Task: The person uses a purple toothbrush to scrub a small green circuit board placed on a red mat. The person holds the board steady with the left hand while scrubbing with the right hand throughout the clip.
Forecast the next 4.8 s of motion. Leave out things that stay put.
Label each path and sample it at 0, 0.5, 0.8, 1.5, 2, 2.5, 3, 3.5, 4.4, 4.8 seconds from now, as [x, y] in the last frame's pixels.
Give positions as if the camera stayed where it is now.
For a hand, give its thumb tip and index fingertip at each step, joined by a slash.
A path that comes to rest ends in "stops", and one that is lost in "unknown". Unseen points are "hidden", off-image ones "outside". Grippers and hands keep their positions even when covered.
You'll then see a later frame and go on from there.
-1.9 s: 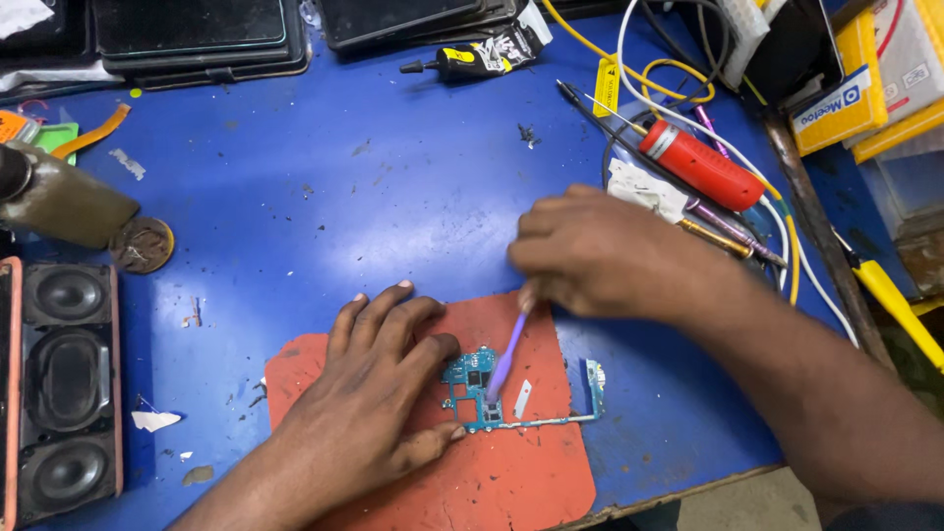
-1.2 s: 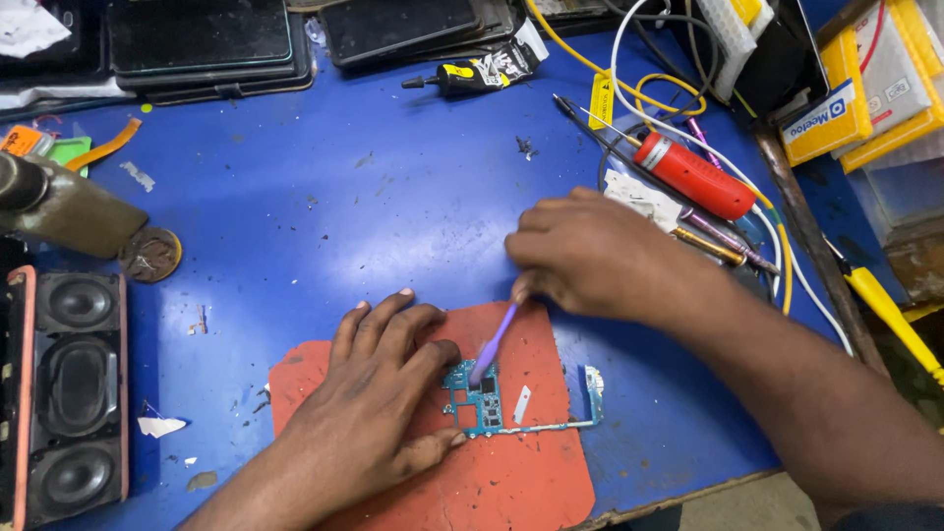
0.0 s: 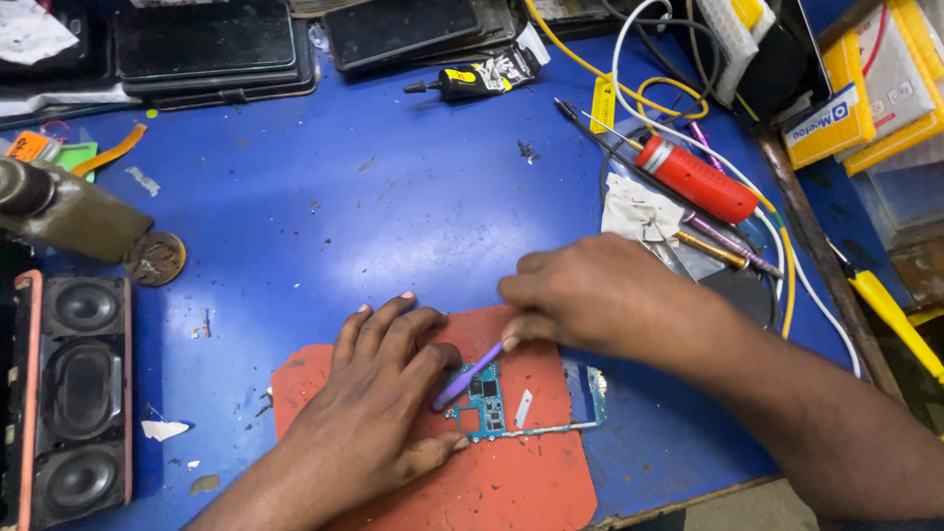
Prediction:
purple toothbrush: [479, 366] [512, 336] [509, 338] [508, 339] [479, 367] [513, 346] [489, 380] [519, 332] [507, 357] [513, 351]
right hand: [517, 341]/[535, 301] [528, 320]/[549, 286] [533, 325]/[550, 289] [526, 323]/[544, 286] [517, 339]/[538, 306] [532, 334]/[554, 296] [524, 345]/[539, 307] [536, 318]/[544, 278] [530, 338]/[540, 303] [528, 321]/[540, 290]

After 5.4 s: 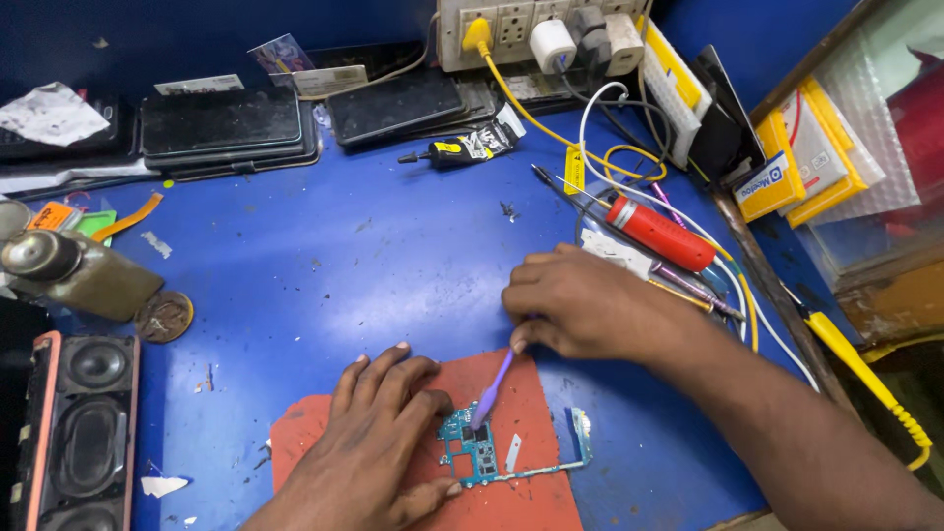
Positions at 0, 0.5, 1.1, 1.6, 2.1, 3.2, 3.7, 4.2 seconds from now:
purple toothbrush: [500, 376] [485, 434] [481, 439] [494, 381] [467, 407] [486, 385] [470, 408] [490, 389]
right hand: [510, 362]/[524, 333] [503, 389]/[508, 374] [503, 393]/[508, 381] [499, 357]/[502, 345] [497, 374]/[502, 355] [508, 372]/[523, 340] [498, 384]/[517, 351] [515, 381]/[530, 345]

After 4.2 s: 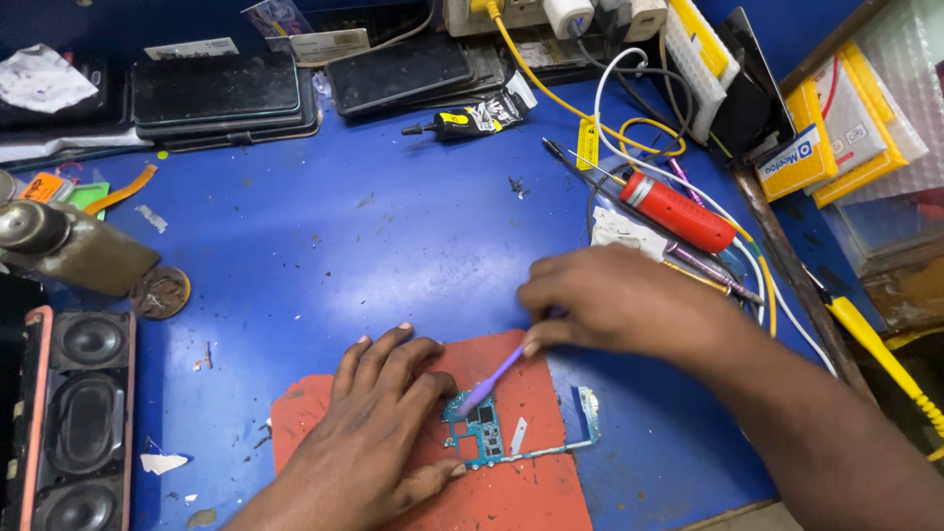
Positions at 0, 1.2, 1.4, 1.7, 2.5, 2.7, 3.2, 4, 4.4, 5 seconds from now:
purple toothbrush: [501, 370] [475, 387] [505, 363] [502, 366] [495, 374] [504, 367] [487, 386] [498, 383] [519, 328] [512, 382]
right hand: [527, 362]/[544, 326] [509, 364]/[532, 332] [526, 359]/[543, 325] [528, 359]/[542, 324] [524, 361]/[541, 328] [528, 361]/[540, 323] [528, 366]/[540, 333] [524, 371]/[539, 331] [550, 301]/[560, 277] [536, 347]/[545, 316]

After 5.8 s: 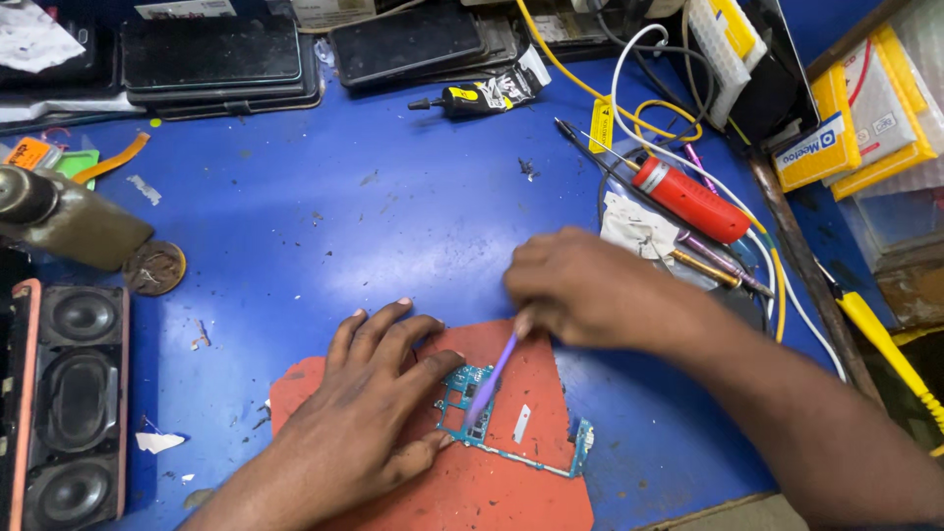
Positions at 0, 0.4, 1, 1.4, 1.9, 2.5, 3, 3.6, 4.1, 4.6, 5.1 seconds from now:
purple toothbrush: [497, 372] [513, 348] [489, 397] [504, 360] [492, 371] [510, 341] [483, 408] [498, 366] [490, 385] [478, 366] [486, 347]
right hand: [511, 340]/[532, 313] [524, 321]/[536, 299] [520, 343]/[529, 325] [525, 330]/[538, 311] [518, 331]/[526, 312] [520, 319]/[530, 301] [518, 353]/[529, 335] [521, 329]/[532, 313] [524, 349]/[526, 333] [522, 328]/[518, 313] [511, 322]/[519, 310]

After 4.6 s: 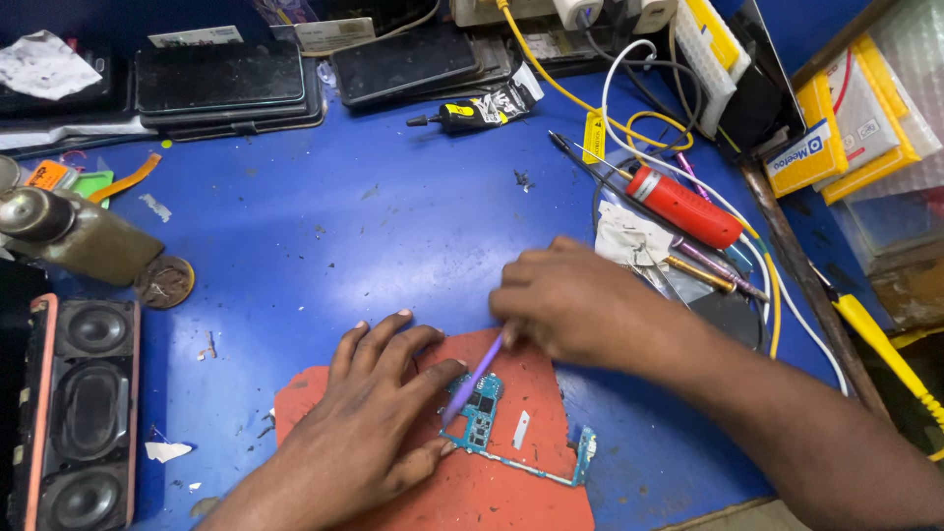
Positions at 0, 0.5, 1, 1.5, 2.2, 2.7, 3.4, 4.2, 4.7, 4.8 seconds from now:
purple toothbrush: [478, 373] [486, 354] [468, 387] [482, 360] [478, 365] [492, 353] [504, 353] [491, 410] [516, 358] [502, 378]
right hand: [520, 335]/[516, 320] [509, 329]/[516, 317] [510, 345]/[511, 329] [503, 335]/[505, 319] [512, 330]/[515, 324] [508, 330]/[518, 315] [522, 328]/[528, 318] [526, 357]/[527, 343] [527, 320]/[531, 315] [545, 334]/[534, 328]

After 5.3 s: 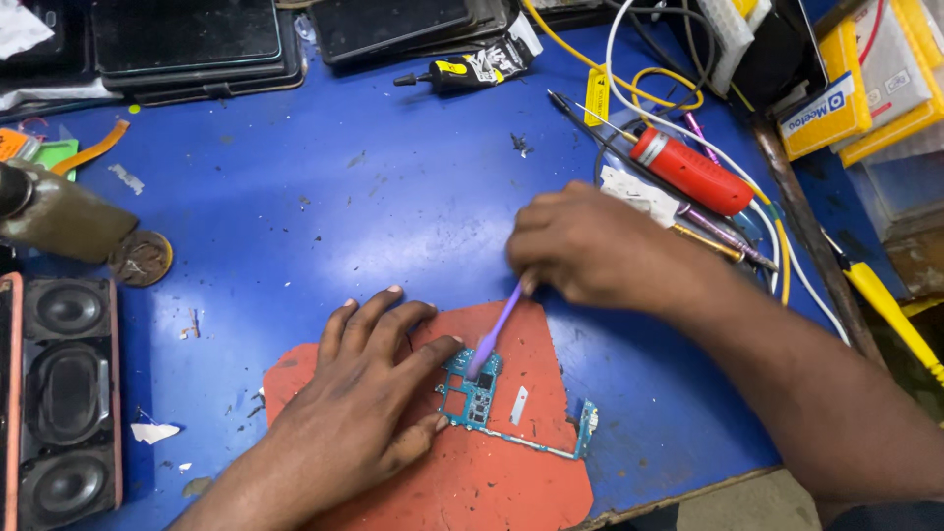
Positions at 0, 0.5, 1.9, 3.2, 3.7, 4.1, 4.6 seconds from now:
purple toothbrush: [500, 323] [481, 361] [497, 363] [486, 381] [496, 331] [481, 360] [499, 316]
right hand: [522, 295]/[529, 284] [522, 308]/[524, 299] [531, 324]/[532, 308] [529, 331]/[530, 318] [514, 303]/[520, 291] [523, 308]/[521, 300] [519, 295]/[524, 282]

